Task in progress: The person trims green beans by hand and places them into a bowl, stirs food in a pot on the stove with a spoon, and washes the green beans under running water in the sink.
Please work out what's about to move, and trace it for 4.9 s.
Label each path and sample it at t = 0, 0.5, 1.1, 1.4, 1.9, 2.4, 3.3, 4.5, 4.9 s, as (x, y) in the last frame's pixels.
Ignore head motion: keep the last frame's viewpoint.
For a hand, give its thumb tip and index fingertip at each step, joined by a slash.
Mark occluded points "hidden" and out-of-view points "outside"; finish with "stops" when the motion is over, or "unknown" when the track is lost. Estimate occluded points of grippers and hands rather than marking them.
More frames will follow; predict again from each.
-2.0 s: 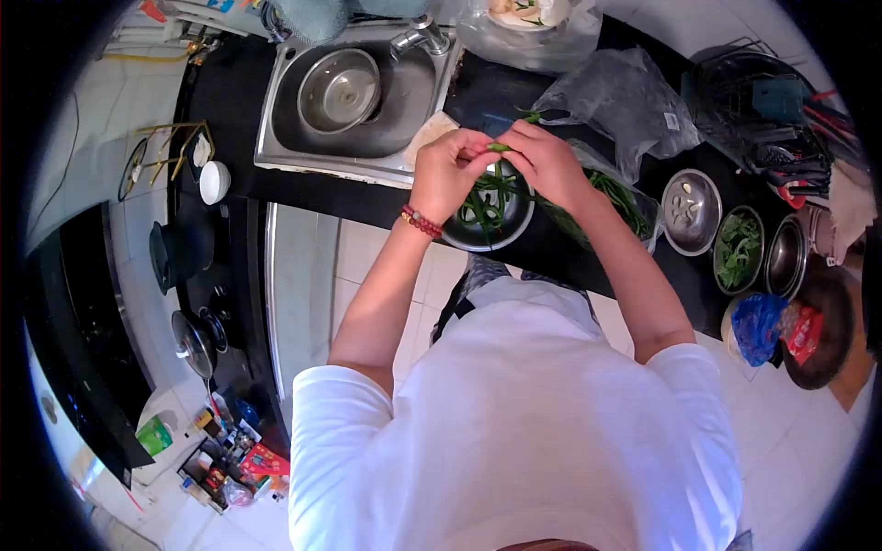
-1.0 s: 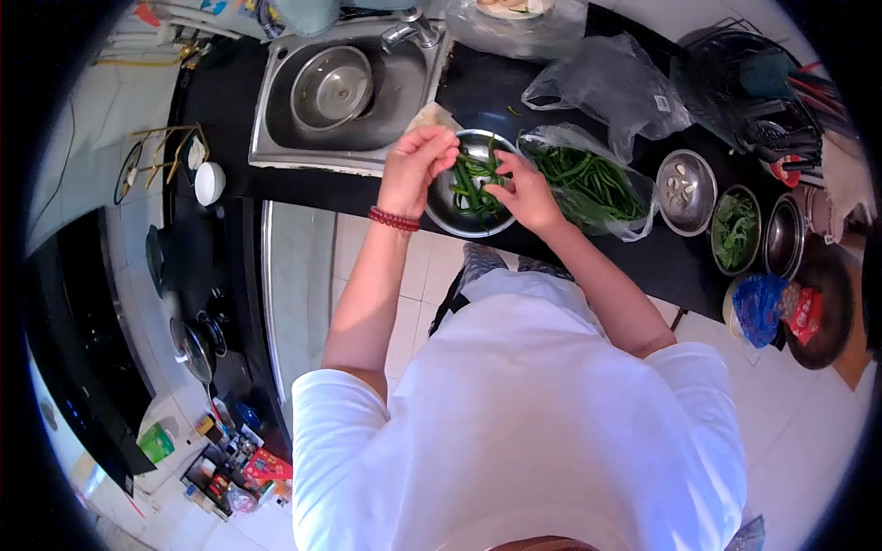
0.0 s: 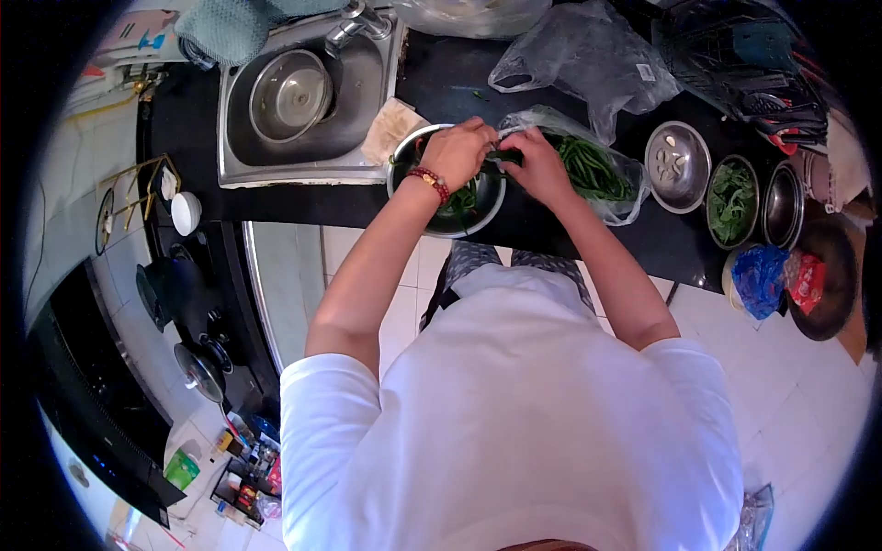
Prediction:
green bean: hidden hidden hidden hidden hidden hidden (559, 174) (428, 186) (425, 192)
small green bean stem: (478, 95) (478, 95) (478, 95) (481, 81) (482, 30) hidden hidden hidden hidden
left hand: (485, 146)/(493, 138) (504, 166)/(495, 158) (470, 86)/(471, 82) (480, 92)/(477, 81) (482, 40)/(479, 39) (477, 80)/(481, 76) (503, 206)/(497, 179) (417, 220)/(425, 213) (410, 214)/(416, 217)
right hand: (505, 166)/(507, 146) (515, 172)/(515, 160) (551, 166)/(559, 157) (546, 167)/(546, 156) (539, 164)/(530, 156) (546, 171)/(536, 158) (581, 171)/(580, 162) (465, 174)/(467, 147) (470, 183)/(478, 155)

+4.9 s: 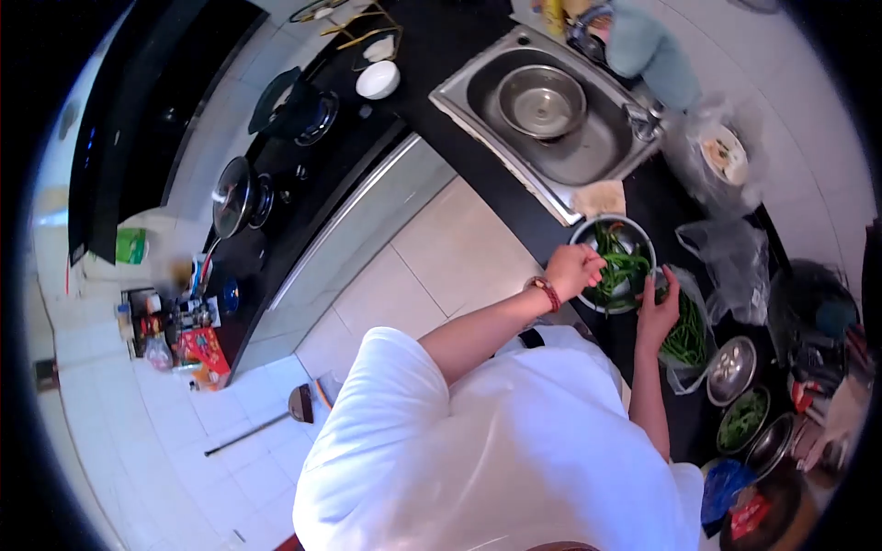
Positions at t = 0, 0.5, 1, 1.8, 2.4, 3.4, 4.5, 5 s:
green bean: (623, 259) (604, 286) (603, 297) hidden hidden hidden hidden hidden
green bean: hidden hidden hidden hidden (685, 311) (668, 304) hidden hidden
green bean: hidden hidden hidden hidden hidden hidden (681, 320) (658, 311)
left hand: (601, 262)/(599, 268) (605, 280)/(599, 284) (599, 287)/(595, 297) (618, 296)/(617, 301) (633, 294)/(630, 297) (651, 243)/(652, 257) (659, 298)/(651, 310) (657, 288)/(646, 302)
right hand: (650, 279)/(666, 268) (608, 285)/(608, 269) (611, 301)/(608, 292) (651, 313)/(657, 311) (680, 318)/(685, 312) (671, 307)/(674, 304) (678, 321)/(684, 312) (661, 314)/(666, 305)

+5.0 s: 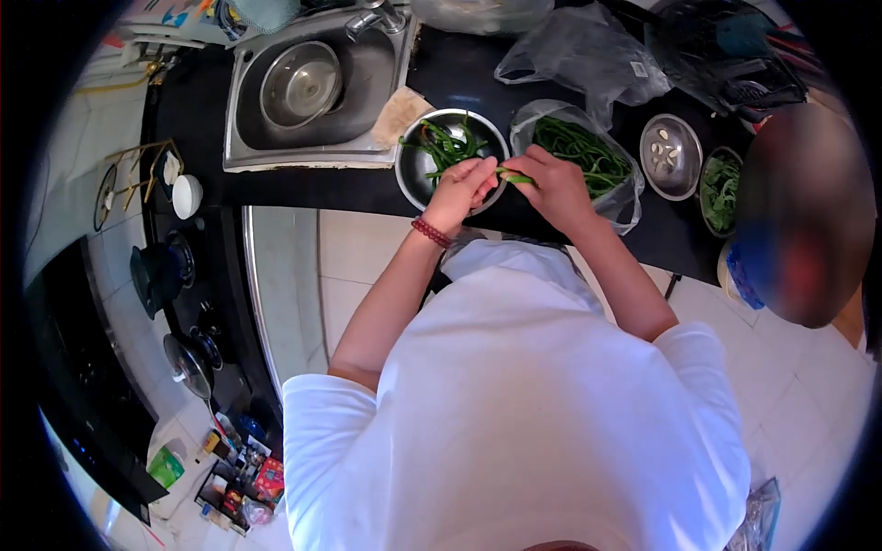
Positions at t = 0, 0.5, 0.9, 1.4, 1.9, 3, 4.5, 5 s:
green bean: (515, 178) (447, 167) (474, 176) hidden hidden hidden hidden hidden
green bean: hidden hidden hidden (549, 174) (499, 177) hidden hidden hidden
green bean: hidden hidden hidden hidden hidden hidden (575, 161) (509, 189)
left hand: (491, 160)/(491, 182) (372, 154)/(385, 160) (427, 167)/(438, 175) (515, 168)/(518, 189) (487, 168)/(492, 188) (428, 123)/(440, 121) (485, 201)/(490, 195) (483, 195)/(486, 187)
right hand: (515, 181)/(512, 169) (452, 181)/(450, 160) (563, 158)/(564, 149) (559, 178)/(559, 170) (505, 181)/(504, 180) (556, 157)/(555, 147) (583, 170)/(581, 158) (541, 195)/(534, 181)

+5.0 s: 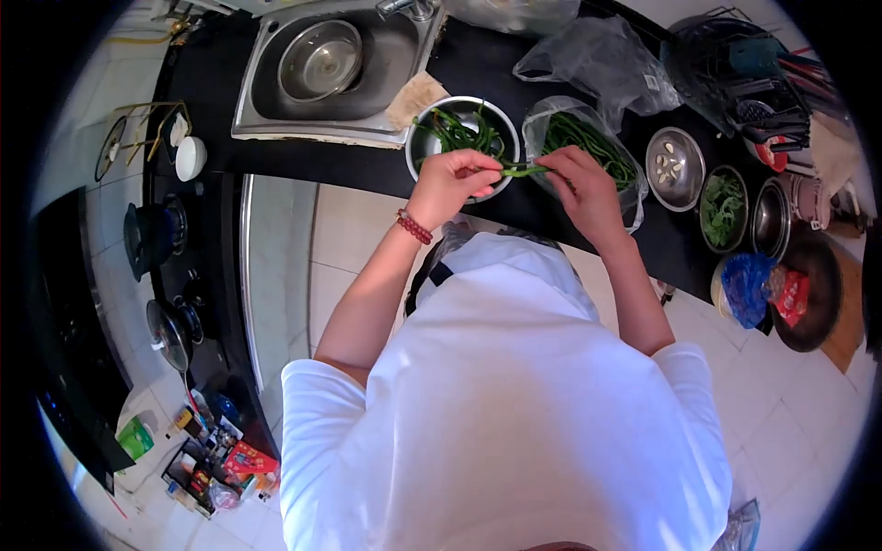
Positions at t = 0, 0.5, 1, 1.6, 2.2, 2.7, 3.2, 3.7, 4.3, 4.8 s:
green bean: (521, 171) (464, 194) hidden hidden hidden hidden hidden hidden hidden hidden
green bean: hidden hidden hidden (432, 142) (419, 172) (410, 165) (448, 129) (463, 133) (470, 118) (459, 140)
left hand: (494, 175)/(498, 168) (439, 160)/(436, 158) (414, 183)/(419, 174) (400, 189)/(406, 186) (414, 179)/(409, 182) (398, 170)/(407, 171) (403, 148)/(414, 150) outside (443, 114)/(457, 117) (429, 154)/(446, 159)
right hand: (552, 179)/(546, 165) (477, 208)/(479, 203) (491, 136)/(497, 123) (434, 140)/(436, 131) (425, 173)/(421, 167) (418, 166)/(414, 162) (457, 143)/(454, 134) (466, 141)/(465, 129) (474, 119)/(471, 109) (480, 111)/(479, 107)

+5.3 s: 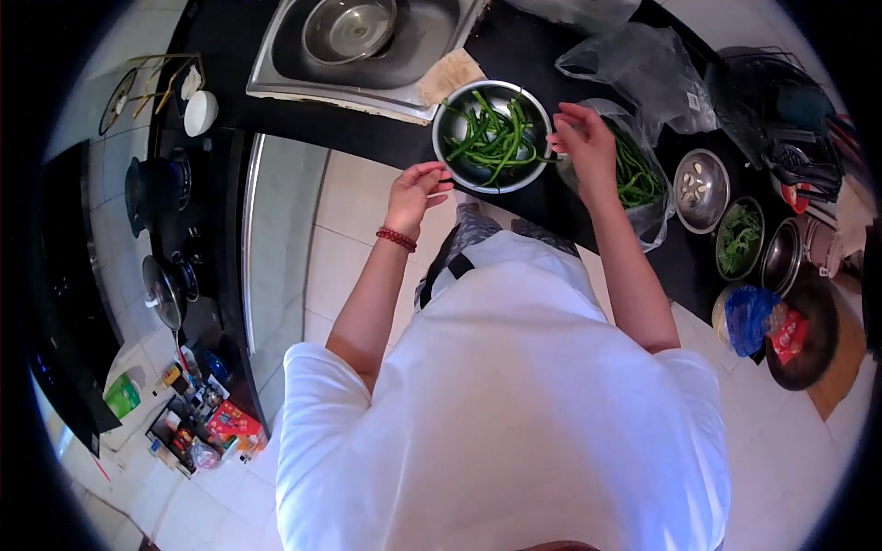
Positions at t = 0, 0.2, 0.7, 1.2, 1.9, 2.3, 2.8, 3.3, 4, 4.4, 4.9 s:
handful of green beans: hidden hidden hidden hidden hidden hidden hidden (641, 193) (557, 176) (542, 167) (537, 152)
left hand: (435, 170)/(443, 166) (451, 180)/(460, 182) (508, 162)/(486, 107) (487, 147)/(491, 113) (488, 151)/(488, 114) (489, 148)/(489, 111) (499, 152)/(485, 112) (483, 166)/(476, 140) (525, 172)/(527, 158) (509, 168)/(505, 161) (469, 157)/(465, 154)
right hand: (559, 122)/(563, 108) (582, 148)/(582, 140) (594, 162)/(591, 155) (607, 162)/(603, 156) (609, 171)/(615, 150) (605, 188)/(612, 166) (630, 188)/(634, 175) (645, 204)/(644, 190) (608, 189)/(595, 172) (584, 191)/(581, 177) (563, 173)/(560, 151)

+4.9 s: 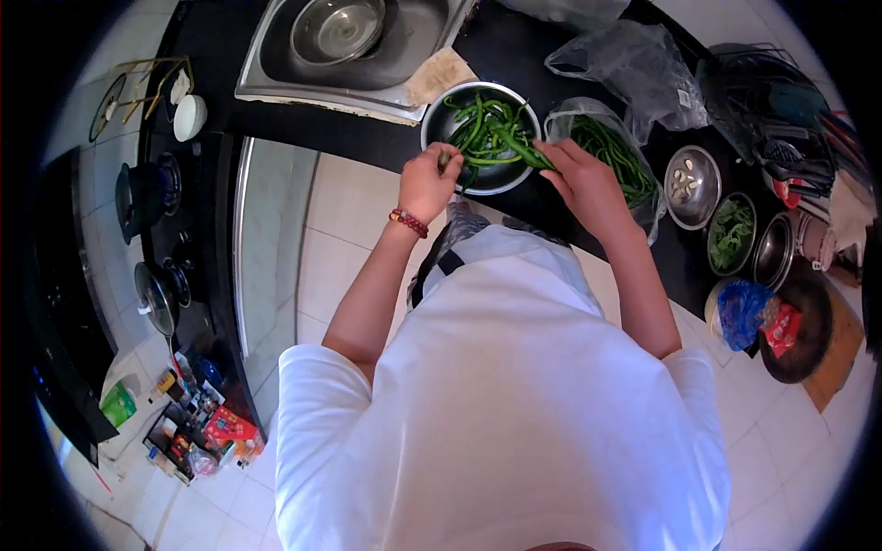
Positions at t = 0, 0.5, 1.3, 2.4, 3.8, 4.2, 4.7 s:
clear plastic bag of green beans: (609, 160) (609, 160) (609, 160) (609, 160) (663, 194) (668, 208) (617, 166)
handful of green beans: (526, 152) (559, 161) (491, 215) hidden hidden hidden hidden
left hand: (458, 157)/(454, 155) (515, 162)/(523, 175) (468, 175)/(477, 182) (473, 146)/(477, 142) (627, 133)/(625, 134) (627, 161)/(633, 154) (656, 204)/(659, 190)
right hand: (553, 173)/(550, 150) (574, 120)/(557, 118) (497, 209)/(483, 192) (548, 185)/(545, 161) (682, 252)/(680, 249) (683, 258)/(696, 240) (635, 199)/(621, 197)

